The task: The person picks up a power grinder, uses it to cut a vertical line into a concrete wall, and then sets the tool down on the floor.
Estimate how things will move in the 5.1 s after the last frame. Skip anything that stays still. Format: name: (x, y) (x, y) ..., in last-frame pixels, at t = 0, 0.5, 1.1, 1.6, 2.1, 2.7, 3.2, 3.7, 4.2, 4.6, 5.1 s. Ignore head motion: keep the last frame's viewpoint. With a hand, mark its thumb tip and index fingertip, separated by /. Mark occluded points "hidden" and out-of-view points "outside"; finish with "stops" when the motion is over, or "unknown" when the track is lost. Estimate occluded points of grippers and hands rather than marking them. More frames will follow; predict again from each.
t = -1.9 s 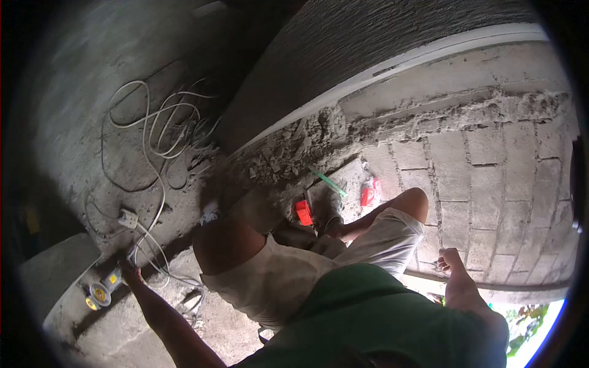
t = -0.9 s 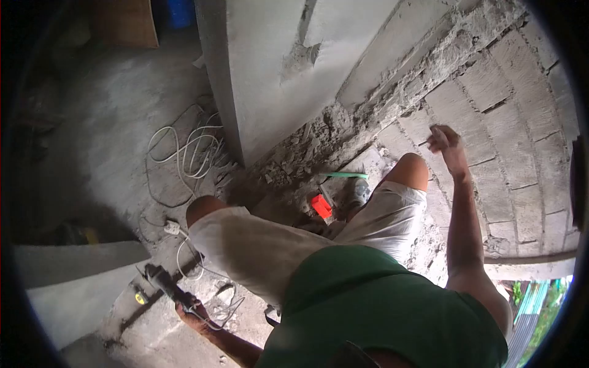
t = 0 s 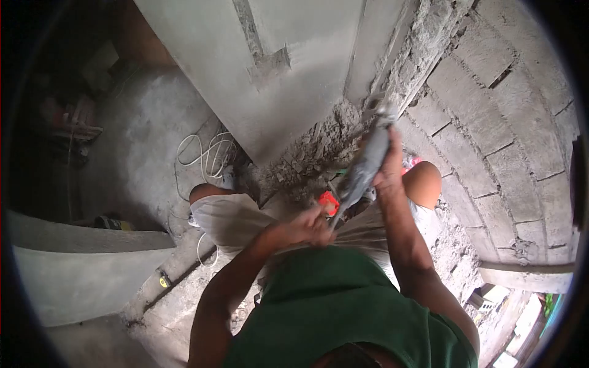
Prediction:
gray corded angle grinder: (372, 154) (372, 141) (324, 149) (328, 150) (322, 150) (331, 112) (318, 111) (312, 105) (310, 102) stops
left hand: (326, 231)/(333, 213) (128, 267)/(126, 266) (336, 164)/(335, 164) (336, 160)/(334, 165) (335, 172)/(322, 162) (210, 260)/(207, 255) (162, 19)/(127, 27) (177, 6)/(136, 12) stops
right hand: (395, 123)/(373, 124) (395, 111)/(379, 111) (331, 128)/(320, 137) (336, 139)/(319, 143) (316, 143)/(312, 147) (324, 114)/(325, 116) (310, 120)/(315, 110) (306, 113)/(315, 105) (303, 109)/(313, 101) stops

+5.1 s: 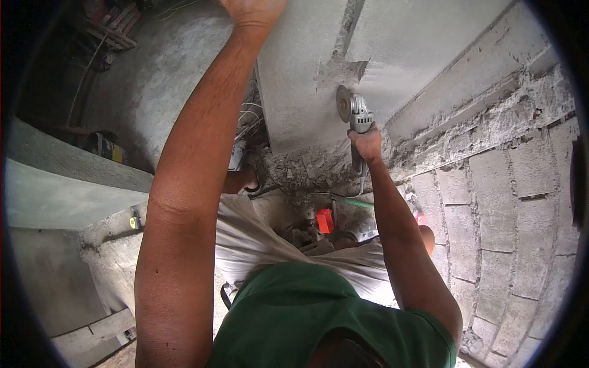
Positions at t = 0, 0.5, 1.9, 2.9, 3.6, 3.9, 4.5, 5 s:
gray corded angle grinder: (361, 125) (361, 121) (364, 124) (360, 123) (357, 127) (355, 132) (354, 129) (352, 133)
right hand: (351, 129)/(363, 124) (351, 125)/(363, 119) (356, 131)/(368, 124) (353, 130)/(364, 123) (350, 132)/(362, 127) (348, 138)/(360, 133) (347, 135)/(358, 129) (343, 138)/(356, 135)

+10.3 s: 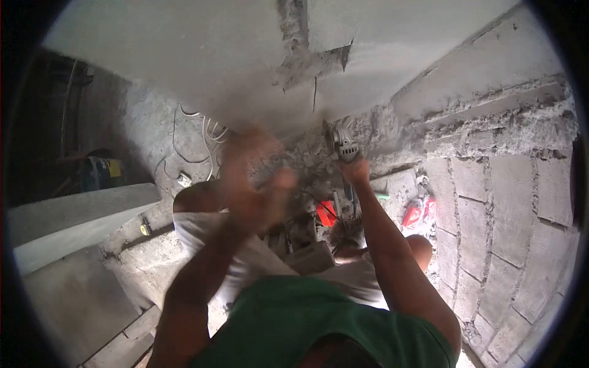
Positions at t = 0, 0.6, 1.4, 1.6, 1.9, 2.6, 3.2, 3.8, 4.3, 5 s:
gray corded angle grinder: (348, 154) (337, 162) (334, 156) (334, 154) (333, 150) stops
left hand: (270, 162)/(263, 143) (350, 202)/(346, 189) unknown
right hand: (339, 160)/(353, 154) (325, 166)/(345, 163) (328, 164)/(336, 162) (328, 162)/(338, 162) (325, 157)/(335, 157) stops

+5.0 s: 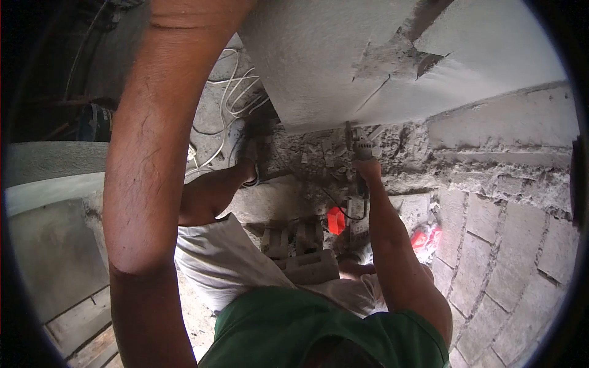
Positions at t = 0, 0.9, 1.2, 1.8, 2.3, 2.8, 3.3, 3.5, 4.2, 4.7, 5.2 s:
gray corded angle grinder: (363, 154) (363, 152) (364, 152) (365, 152) (366, 151) (368, 151) (370, 151) (370, 151) (371, 149) stops
right hand: (355, 161)/(363, 162) (354, 158)/(364, 160) (356, 159)/(365, 160) (357, 160)/(367, 159) (358, 157)/(367, 158) (359, 161)/(367, 160) (362, 160)/(369, 159) (362, 160)/(370, 159) (363, 160)/(371, 161) (366, 159)/(373, 159) (367, 157)/(373, 157)

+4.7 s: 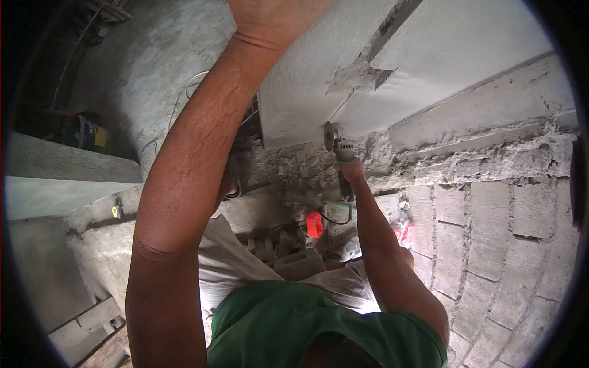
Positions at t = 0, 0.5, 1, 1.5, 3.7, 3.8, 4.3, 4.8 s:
gray corded angle grinder: (344, 155) (344, 153) (345, 152) (348, 153) (354, 148) stops

